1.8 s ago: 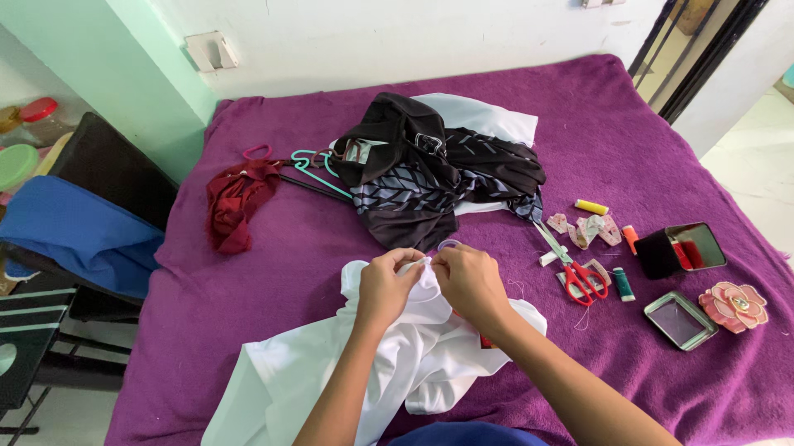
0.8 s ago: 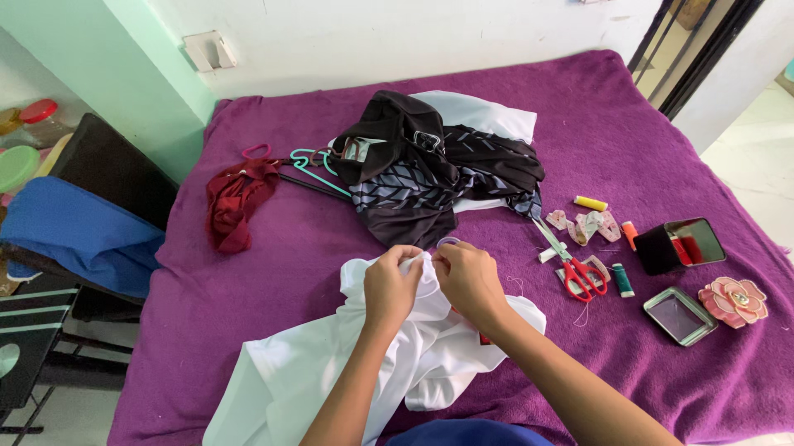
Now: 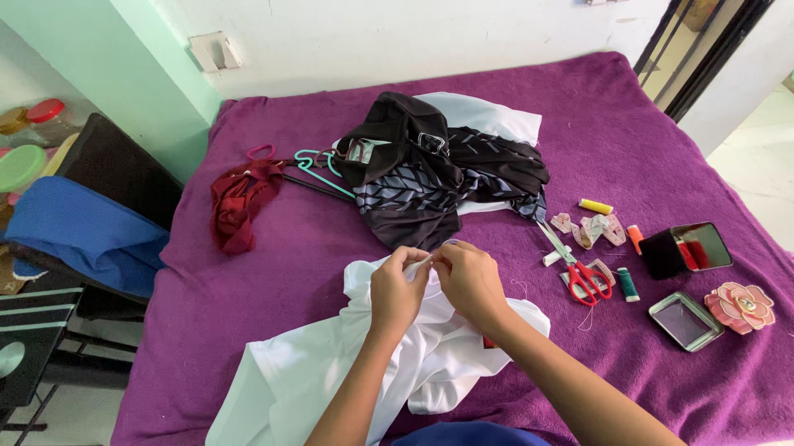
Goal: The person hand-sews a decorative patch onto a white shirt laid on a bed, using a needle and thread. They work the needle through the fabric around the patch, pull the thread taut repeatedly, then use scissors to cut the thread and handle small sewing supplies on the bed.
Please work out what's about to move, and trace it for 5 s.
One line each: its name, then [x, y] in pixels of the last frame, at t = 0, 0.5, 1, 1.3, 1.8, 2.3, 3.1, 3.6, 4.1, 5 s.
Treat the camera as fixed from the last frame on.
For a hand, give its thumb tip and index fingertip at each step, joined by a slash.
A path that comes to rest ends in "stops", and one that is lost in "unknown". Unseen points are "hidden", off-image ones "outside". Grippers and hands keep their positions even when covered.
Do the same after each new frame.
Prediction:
white shirt with red emblem on a lilac hanger: [395, 347] [393, 331] [397, 302] [397, 296] [398, 300] [400, 301] [394, 321] [392, 330] [394, 334] [394, 338]
sewing needle with white thread: [431, 256] [456, 252] [471, 243] [468, 246] [468, 248] [470, 238] [452, 242] [455, 250] [472, 249] [472, 238]
left hand: [429, 260]/[425, 258] [450, 263]/[454, 254] [471, 241]/[468, 235] [467, 240]/[465, 239] [465, 244]/[464, 242] [466, 241]/[465, 238] [452, 252]/[450, 244] [459, 268]/[452, 257] [453, 273]/[448, 264] [438, 275]/[433, 270]
right hand: [439, 261]/[438, 258] [459, 249]/[464, 260] [472, 242]/[472, 249] [472, 246]/[473, 250] [469, 249]/[479, 251] [472, 240]/[475, 231] [456, 240]/[455, 242] [461, 244]/[457, 252] [479, 238]/[477, 245] [480, 245]/[478, 252]

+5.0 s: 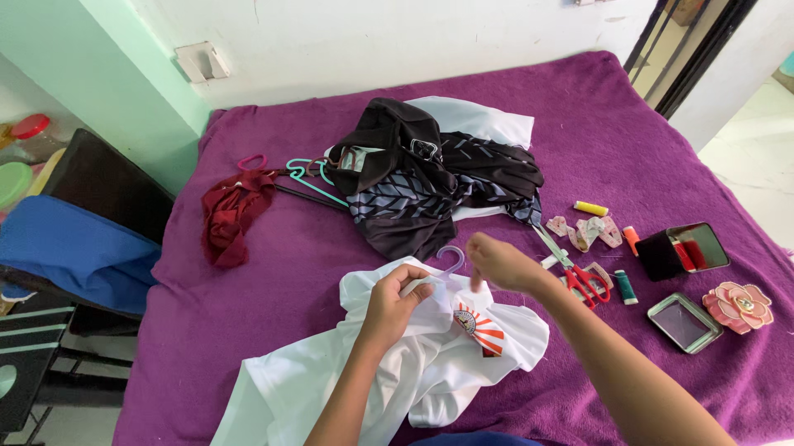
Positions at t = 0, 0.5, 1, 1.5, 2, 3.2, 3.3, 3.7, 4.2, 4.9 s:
sewing needle with white thread: [468, 247] [510, 207] [441, 257] [434, 277] [426, 275] [426, 291] [428, 289] stops
left hand: [434, 286]/[430, 281] [435, 308]/[431, 300] [429, 292]/[423, 280] [431, 296]/[425, 286] [427, 293]/[421, 281] [409, 302]/[409, 297] [414, 299]/[410, 287] [426, 299]/[425, 295] [435, 313]/[423, 299] [437, 311]/[427, 298]
right hand: [476, 253]/[473, 260] [509, 215]/[507, 218] [456, 261]/[449, 256] [442, 285]/[439, 286] [440, 278]/[425, 273] [452, 282]/[429, 285] [451, 283]/[431, 284] [447, 290]/[437, 288] [443, 294]/[434, 291] [439, 294]/[434, 293]

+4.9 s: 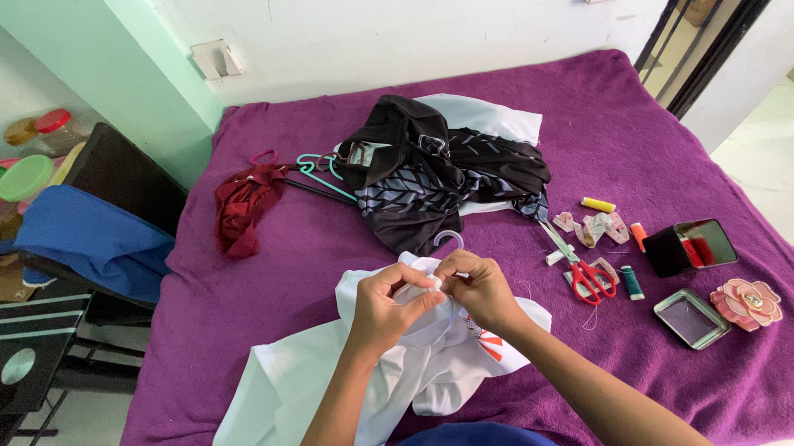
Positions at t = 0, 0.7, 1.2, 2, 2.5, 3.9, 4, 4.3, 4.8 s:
white shirt with red emblem on a lilac hanger: [392, 348] [392, 348] [391, 347] [391, 347] [392, 349] [394, 334] [394, 332] [394, 324] [397, 317]
sewing needle with white thread: [438, 281] [442, 283] [441, 281] [443, 280] [444, 281] [463, 255] [470, 252] [479, 244] [480, 248]
left hand: [441, 299]/[432, 286] [440, 295]/[429, 284] [438, 289]/[426, 281] [441, 290]/[431, 282] [442, 294]/[432, 284] [460, 272]/[460, 260] [462, 264]/[466, 255] [475, 247]/[470, 237] [477, 244]/[471, 240]
right hand: [444, 284]/[439, 283] [438, 288]/[436, 288] [438, 286]/[437, 285] [441, 283]/[439, 285] [445, 285]/[442, 283] [464, 257]/[459, 256] [472, 255]/[468, 254] [481, 246]/[479, 248] [482, 246]/[482, 249]

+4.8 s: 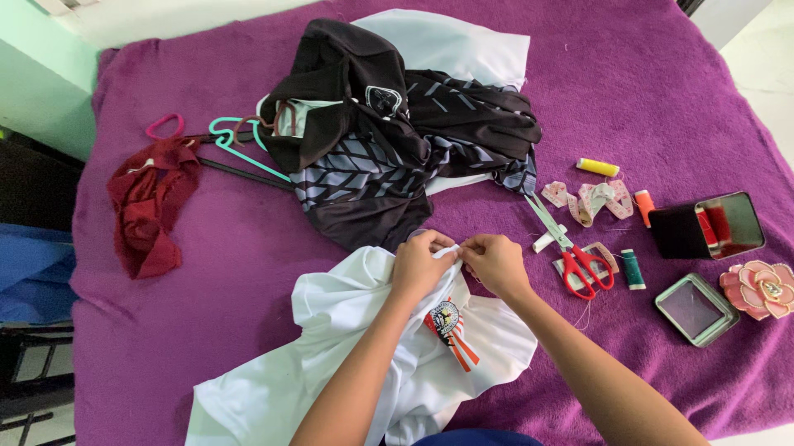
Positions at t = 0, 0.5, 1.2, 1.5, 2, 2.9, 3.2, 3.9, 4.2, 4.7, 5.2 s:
white shirt with red emblem on a lilac hanger: [368, 351] [369, 348] [365, 370] [363, 391] [364, 408] [363, 404] [364, 399] [369, 400] [366, 400] [366, 412] [365, 415]
sewing needle with white thread: [460, 250] [458, 246] [453, 256] [444, 270] [442, 287] [449, 279] [474, 268] [514, 248] [440, 298] [411, 321] [409, 318]
left hand: [456, 252]/[449, 245] [456, 250]/[449, 244] [446, 263]/[444, 256] [442, 284]/[432, 277] [445, 301]/[431, 294] [442, 315]/[428, 300] [411, 303]/[409, 288] [390, 304]/[378, 283] [391, 312]/[389, 301] [402, 319]/[397, 307] [400, 319]/[399, 310]
right hand: [463, 250]/[463, 250] [461, 249]/[463, 244] [457, 260]/[459, 256] [449, 274]/[451, 269] [450, 290]/[450, 284] [456, 281]/[457, 277] [486, 263]/[484, 262] [518, 251]/[514, 249] [453, 303]/[449, 292] [420, 331]/[418, 318] [421, 328]/[419, 315]

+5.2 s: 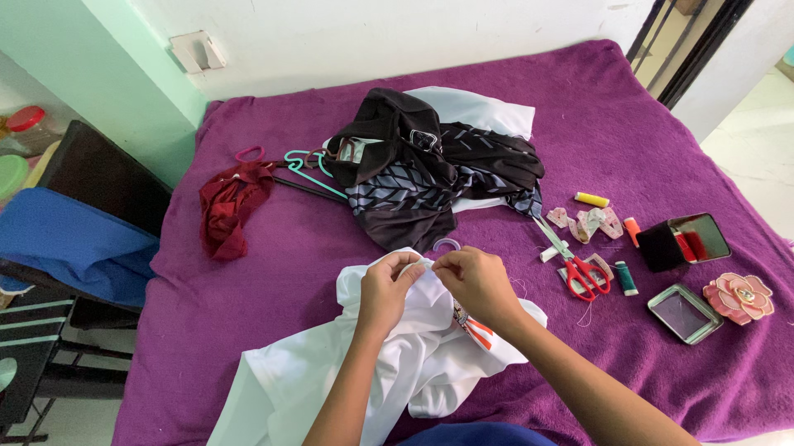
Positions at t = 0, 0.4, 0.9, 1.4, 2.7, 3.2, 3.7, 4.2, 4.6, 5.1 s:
sewing needle with white thread: [431, 265] [431, 264] [430, 262] [430, 261] [441, 264] [438, 254] [434, 260] [441, 248] [477, 228] [513, 201]
right hand: [440, 272]/[438, 265] [441, 270]/[440, 264] [439, 267]/[439, 262] [434, 272]/[441, 264] [443, 268]/[445, 274] [441, 256]/[445, 259] [440, 260]/[440, 265] [443, 247]/[441, 255] [480, 222]/[479, 228] [517, 204]/[514, 210]

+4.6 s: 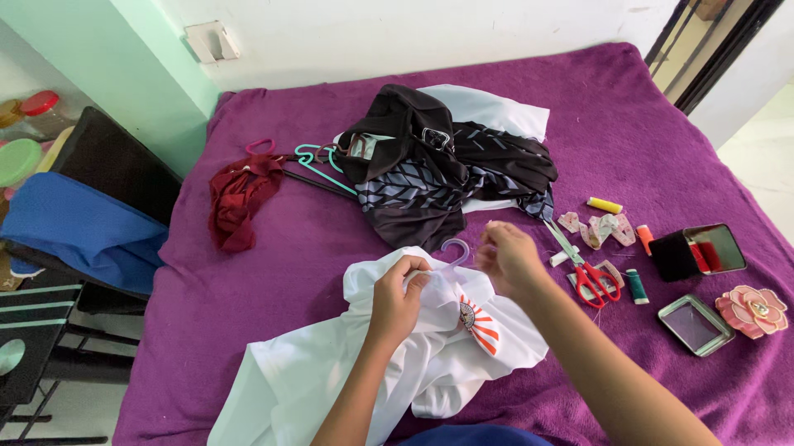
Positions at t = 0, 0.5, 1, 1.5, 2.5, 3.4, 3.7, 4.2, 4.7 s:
sewing needle with white thread: [486, 228] [524, 202] [444, 272] [448, 253] [442, 266] stops
left hand: [430, 272]/[425, 271] [429, 280]/[426, 273] [435, 283]/[431, 273] [430, 277]/[426, 257] [430, 275]/[425, 256] [432, 279]/[431, 260] [432, 278]/[430, 259] [429, 275]/[426, 257] [429, 272]/[426, 254]
right hand: [490, 222]/[488, 229] [528, 205]/[525, 211] [448, 276]/[451, 271] [461, 266]/[455, 250] [453, 270]/[447, 264] [456, 270]/[450, 266] [454, 274]/[451, 268] [444, 276]/[445, 265] [448, 269]/[446, 265]

